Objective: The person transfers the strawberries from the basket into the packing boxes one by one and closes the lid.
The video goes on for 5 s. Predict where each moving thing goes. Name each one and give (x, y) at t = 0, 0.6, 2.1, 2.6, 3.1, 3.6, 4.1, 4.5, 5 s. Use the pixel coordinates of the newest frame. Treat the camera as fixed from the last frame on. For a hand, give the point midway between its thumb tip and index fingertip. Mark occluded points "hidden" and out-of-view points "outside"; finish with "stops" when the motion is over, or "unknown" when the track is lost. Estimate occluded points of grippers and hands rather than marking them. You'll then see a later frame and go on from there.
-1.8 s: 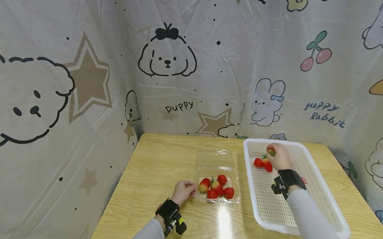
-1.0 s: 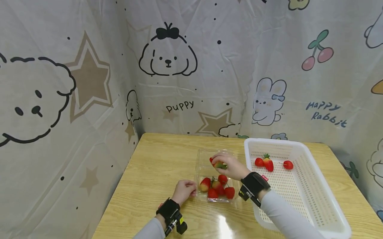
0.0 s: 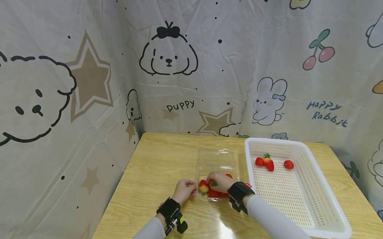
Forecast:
round red strawberry: (260, 161) (260, 161) (259, 165) (260, 165) (258, 145) (235, 139) (213, 160) (209, 175) (211, 178)
right hand: (204, 183) (206, 169) (249, 162) (252, 164) (249, 144) (227, 139) (207, 159) (203, 174) (204, 176)

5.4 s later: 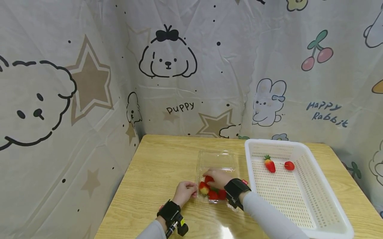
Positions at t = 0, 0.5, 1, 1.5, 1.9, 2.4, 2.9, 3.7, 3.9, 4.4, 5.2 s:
long leafy strawberry: (270, 165) (270, 165) (270, 165) (270, 165) (270, 165) (269, 165) (269, 168) (250, 141) (238, 145) (219, 168) (217, 178)
right hand: (201, 177) (200, 177) (217, 146) (251, 135) (261, 153) (259, 162) (262, 166) (240, 139) (227, 143) (210, 168) (209, 179)

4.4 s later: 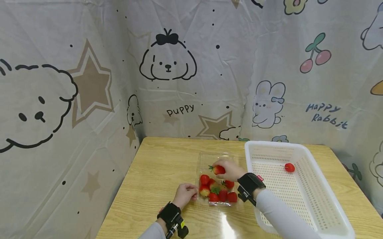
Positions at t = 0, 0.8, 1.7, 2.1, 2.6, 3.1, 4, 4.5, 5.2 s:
long leafy strawberry: (219, 170) (217, 180) stops
small red strawberry: (290, 167) (290, 167) (290, 167) (290, 167) (290, 167) (286, 168) (284, 167) (264, 138) (214, 170)
right hand: (210, 169) (210, 181) (244, 139) (272, 145) (278, 159) (279, 167) (275, 165) (256, 137) (207, 169)

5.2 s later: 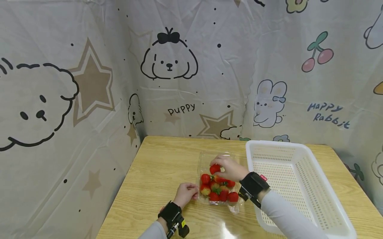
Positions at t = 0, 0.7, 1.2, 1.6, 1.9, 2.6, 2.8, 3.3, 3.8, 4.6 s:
small red strawberry: (215, 169) (211, 186) stops
right hand: (208, 168) (206, 185) (206, 186) (205, 174) (213, 149) (224, 160) (224, 159) (228, 151) (234, 146) (238, 177)

